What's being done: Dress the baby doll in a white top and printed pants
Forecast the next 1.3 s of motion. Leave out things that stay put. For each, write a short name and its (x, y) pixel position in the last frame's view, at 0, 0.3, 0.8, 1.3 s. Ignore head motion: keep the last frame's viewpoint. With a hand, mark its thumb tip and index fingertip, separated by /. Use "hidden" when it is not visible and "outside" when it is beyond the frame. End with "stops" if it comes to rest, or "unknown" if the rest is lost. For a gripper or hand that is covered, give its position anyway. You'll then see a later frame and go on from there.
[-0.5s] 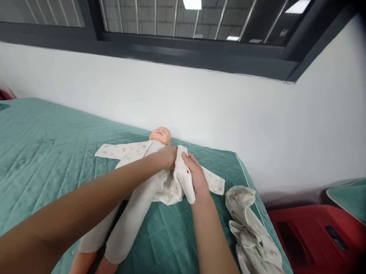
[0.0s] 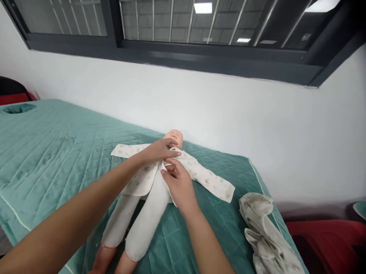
white baby top: (167, 167) (170, 166) (162, 166) (149, 167)
left hand: (180, 152)/(179, 147) (174, 143)/(176, 142) (163, 142)/(168, 140) (133, 170)/(138, 164)
right hand: (162, 169)/(165, 159) (163, 183)/(175, 182) (156, 181)/(160, 192) (155, 189)/(159, 171)

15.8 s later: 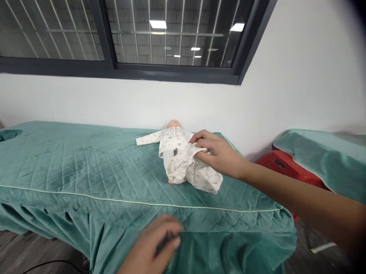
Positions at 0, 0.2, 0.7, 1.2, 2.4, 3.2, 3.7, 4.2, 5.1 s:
printed baby pants: (193, 168) (188, 165) (171, 152) (181, 167) (171, 188) (177, 188) (175, 195) (172, 195) (174, 185)
left hand: (176, 243)/(184, 232) (179, 171)/(176, 155) (173, 103)/(178, 106) (181, 125)/(180, 128) (176, 163)/(180, 161) (178, 159)/(184, 160) (189, 175)/(190, 176) (183, 174)/(181, 175) (189, 162)/(190, 163)
right hand: (195, 151)/(193, 156) (185, 139)/(184, 143) (192, 101)/(191, 115) (185, 143)/(184, 151) (180, 160)/(174, 163) (185, 169)/(178, 173) (192, 169)/(185, 167) (187, 177)/(186, 177) (195, 165)/(192, 162)

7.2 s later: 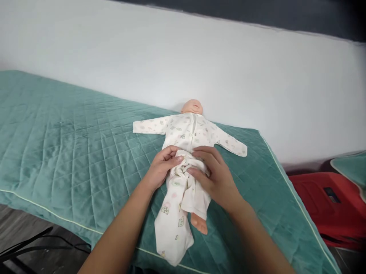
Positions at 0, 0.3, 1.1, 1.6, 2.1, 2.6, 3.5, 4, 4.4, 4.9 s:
printed baby pants: (183, 195) (182, 195) (179, 199) (180, 192) (183, 188) (184, 187) (184, 190) (183, 191) (179, 189) (181, 194)
left hand: (183, 158)/(182, 156) (184, 159)/(184, 158) (175, 153)/(180, 153) (180, 164)/(182, 157) (176, 158)/(180, 158) (175, 161)/(183, 156) (180, 181)/(185, 160) (182, 185)/(184, 170) (174, 162)/(175, 163) (178, 175)/(184, 165)
right hand: (191, 169)/(192, 158) (188, 160)/(188, 161) (178, 177)/(174, 169) (188, 160)/(180, 150) (182, 171)/(174, 159) (187, 164)/(179, 154) (185, 161)/(177, 155) (184, 160)/(178, 160) (180, 169)/(172, 160) (181, 172)/(173, 162)

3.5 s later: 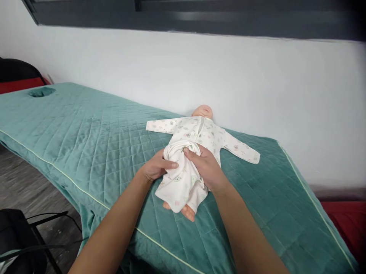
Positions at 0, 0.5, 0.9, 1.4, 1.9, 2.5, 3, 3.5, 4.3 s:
printed baby pants: (183, 177) (182, 178) (179, 175) (179, 179) (184, 203) (172, 204) (176, 199) (174, 190) (180, 178)
left hand: (179, 166)/(187, 152) (181, 171)/(186, 161) (176, 149)/(177, 152) (177, 158)/(185, 153) (171, 196)/(176, 180) (151, 201)/(155, 192) (158, 188)/(163, 189) (162, 173)/(163, 168) (171, 150)/(169, 145)
right hand: (185, 148)/(180, 145) (185, 148)/(180, 150) (180, 154)/(175, 149) (181, 158)/(176, 152) (181, 176)/(179, 174) (176, 185)/(184, 185) (174, 184)/(183, 184) (177, 180)/(177, 177) (187, 160)/(183, 158)

